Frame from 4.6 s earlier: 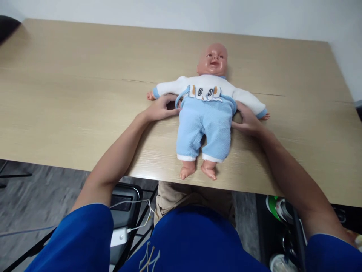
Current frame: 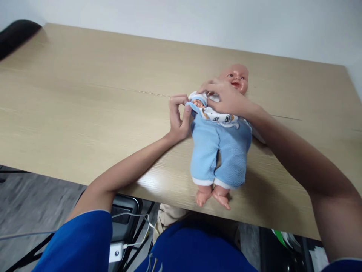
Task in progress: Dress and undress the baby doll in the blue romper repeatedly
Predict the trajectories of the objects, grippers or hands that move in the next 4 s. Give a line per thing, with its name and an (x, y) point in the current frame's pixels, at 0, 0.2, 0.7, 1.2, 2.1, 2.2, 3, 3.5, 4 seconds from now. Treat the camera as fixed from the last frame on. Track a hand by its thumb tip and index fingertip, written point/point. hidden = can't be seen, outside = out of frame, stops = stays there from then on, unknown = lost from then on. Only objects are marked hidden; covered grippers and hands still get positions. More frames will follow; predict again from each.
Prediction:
left hand: (186, 107)/(187, 105) (187, 99)/(188, 100) (190, 97)/(187, 101) (192, 104)/(190, 105) (204, 94)/(197, 96) (205, 95)/(197, 96) (212, 96)/(209, 97) (205, 106)/(208, 100) (250, 111)/(247, 104)
right hand: (198, 102)/(197, 101) (195, 106)/(199, 104) (202, 103)/(213, 107) (215, 97)/(220, 104) (220, 96)/(219, 102) (220, 96)/(219, 102) (218, 91)/(218, 96) (237, 109)/(243, 112) (264, 143)/(273, 133)

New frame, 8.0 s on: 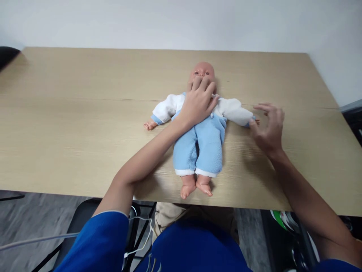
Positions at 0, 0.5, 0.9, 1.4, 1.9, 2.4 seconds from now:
left hand: (224, 98)/(218, 96) (223, 115)/(218, 115) (220, 113)/(217, 110) (234, 118)/(237, 104) (231, 108)/(234, 96) (207, 76)/(203, 73)
right hand: (246, 122)/(250, 112) (224, 112)/(229, 120) (220, 116)/(224, 117) (239, 124)/(244, 113) (230, 129)/(234, 115) (210, 113)/(207, 114)

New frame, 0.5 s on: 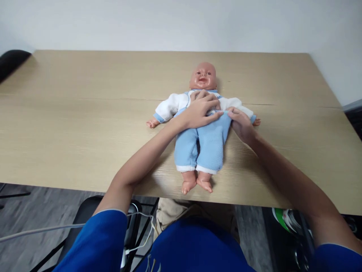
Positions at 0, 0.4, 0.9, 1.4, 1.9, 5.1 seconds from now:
baby doll in white top: (203, 119) (202, 120) (202, 119) (201, 119) (197, 113) hidden
blue romper with elephant bib: (203, 132) (202, 132) (202, 132) (200, 131) (194, 131) hidden
left hand: (224, 113)/(219, 113) (221, 111)/(218, 108) (234, 117)/(237, 103) (232, 106)/(235, 94) (208, 74)/(204, 72) unknown
right hand: (224, 110)/(229, 118) (220, 114)/(225, 116) (240, 122)/(245, 111) (231, 127)/(235, 113) (210, 111)/(208, 113) (216, 127)/(217, 131)

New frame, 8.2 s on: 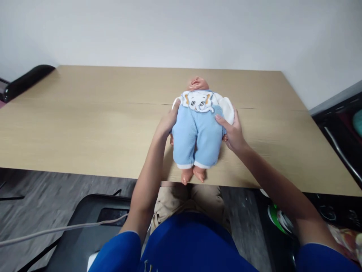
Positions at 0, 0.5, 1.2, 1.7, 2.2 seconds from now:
baby doll in white top: (199, 119) (210, 228) (185, 237) (182, 232) (182, 232)
blue romper with elephant bib: (197, 131) (219, 229) (210, 217) (201, 217) (207, 223)
right hand: (214, 116)/(223, 100) (252, 246)/(247, 210) (181, 250)/(179, 251) (199, 257)/(211, 252) (180, 201)/(178, 201)

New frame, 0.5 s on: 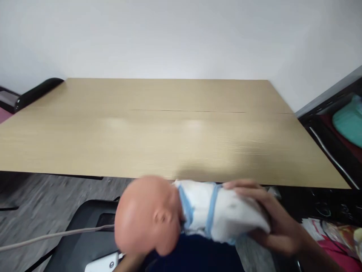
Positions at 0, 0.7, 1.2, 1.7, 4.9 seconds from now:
baby doll in white top: (206, 215) (184, 233) (182, 229) (182, 231) (181, 226)
blue romper with elephant bib: (214, 215) (208, 213) (200, 213) (206, 221) (331, 218)
right hand: (246, 232)/(235, 192) (181, 247)/(179, 247) (199, 250)/(210, 248) (179, 201)/(177, 202) (275, 198)/(283, 206)

